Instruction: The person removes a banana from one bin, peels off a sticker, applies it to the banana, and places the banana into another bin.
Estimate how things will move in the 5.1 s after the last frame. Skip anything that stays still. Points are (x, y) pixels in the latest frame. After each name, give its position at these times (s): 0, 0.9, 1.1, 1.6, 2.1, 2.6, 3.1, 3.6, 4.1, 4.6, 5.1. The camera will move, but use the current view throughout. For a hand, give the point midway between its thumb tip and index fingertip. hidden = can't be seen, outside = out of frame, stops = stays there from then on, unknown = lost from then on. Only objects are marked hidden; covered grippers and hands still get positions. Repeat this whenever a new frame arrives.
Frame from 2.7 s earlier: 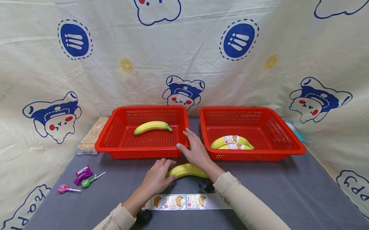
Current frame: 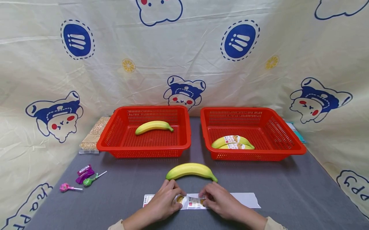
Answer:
white banana-picture sticker: (197, 201) (197, 187) (196, 185) (191, 180) (194, 169) stops
left hand: (191, 199) (200, 191) (200, 188) (193, 179) (194, 167) (192, 166) (192, 166) (192, 164) (191, 168) (191, 167) (193, 169)
right hand: (207, 199) (205, 187) (203, 185) (205, 181) (206, 171) (205, 169) (205, 167) (206, 166) (206, 168) (201, 168) (204, 170)

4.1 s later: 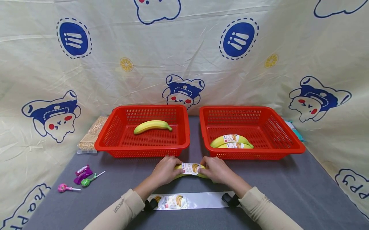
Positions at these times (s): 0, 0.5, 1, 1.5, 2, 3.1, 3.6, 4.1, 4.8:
right hand: (205, 167) (200, 168) (202, 169) (202, 170) (200, 167) (202, 166) (202, 165) (200, 165) (197, 169)

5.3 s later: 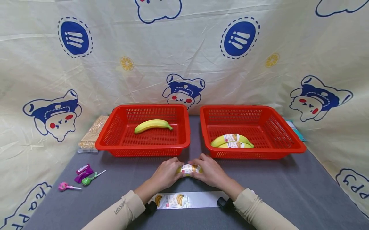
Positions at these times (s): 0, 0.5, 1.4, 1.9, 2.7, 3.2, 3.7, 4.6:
left hand: (191, 169) (191, 169) (191, 168) (183, 171) stops
right hand: (196, 168) (194, 169) (198, 169) (197, 169) (204, 168) (234, 162) (256, 151) (259, 149)

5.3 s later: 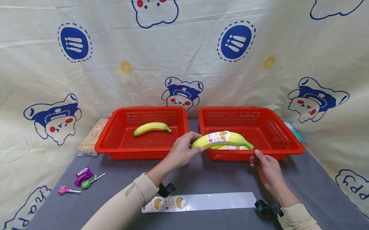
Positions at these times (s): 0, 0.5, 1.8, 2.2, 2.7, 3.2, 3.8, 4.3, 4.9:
yellow banana: (221, 138) (237, 128) (234, 139) stops
white banana-picture sticker: (219, 137) (234, 127) (234, 138) stops
left hand: (208, 143) (226, 134) (229, 140) (230, 137) (229, 137) (197, 133) (162, 118) (148, 111) (148, 108)
right hand: (257, 151) (257, 151) (257, 152) (257, 152) (238, 161) (215, 160) (192, 148) (187, 139) (186, 139)

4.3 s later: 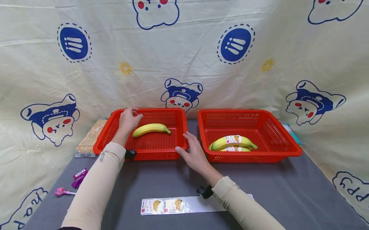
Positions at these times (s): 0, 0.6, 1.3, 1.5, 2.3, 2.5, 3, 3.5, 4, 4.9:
yellow banana: (152, 128) (152, 128) (152, 124) (152, 123) (154, 124) (155, 117) (161, 112) (161, 130) (159, 170) (176, 176)
left hand: (148, 112) (148, 109) (148, 124) (148, 126) (150, 126) (151, 121) (154, 118) (154, 137) (151, 175) (170, 178)

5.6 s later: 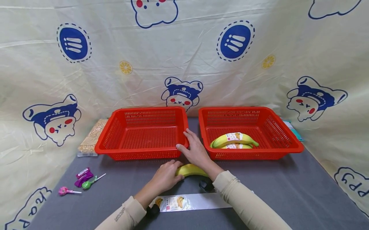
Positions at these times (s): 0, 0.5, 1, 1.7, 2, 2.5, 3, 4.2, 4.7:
white banana-picture sticker: (177, 203) (177, 203) (177, 203) (177, 203) (177, 203) (180, 201) (180, 201) (188, 183) (190, 181)
left hand: (190, 170) (176, 175) (173, 192) (172, 201) (174, 200) (176, 199) (176, 199) (192, 185) (193, 182)
right hand: (187, 139) (192, 156) (190, 187) (187, 199) (190, 199) (191, 200) (192, 196) (199, 182) (204, 179)

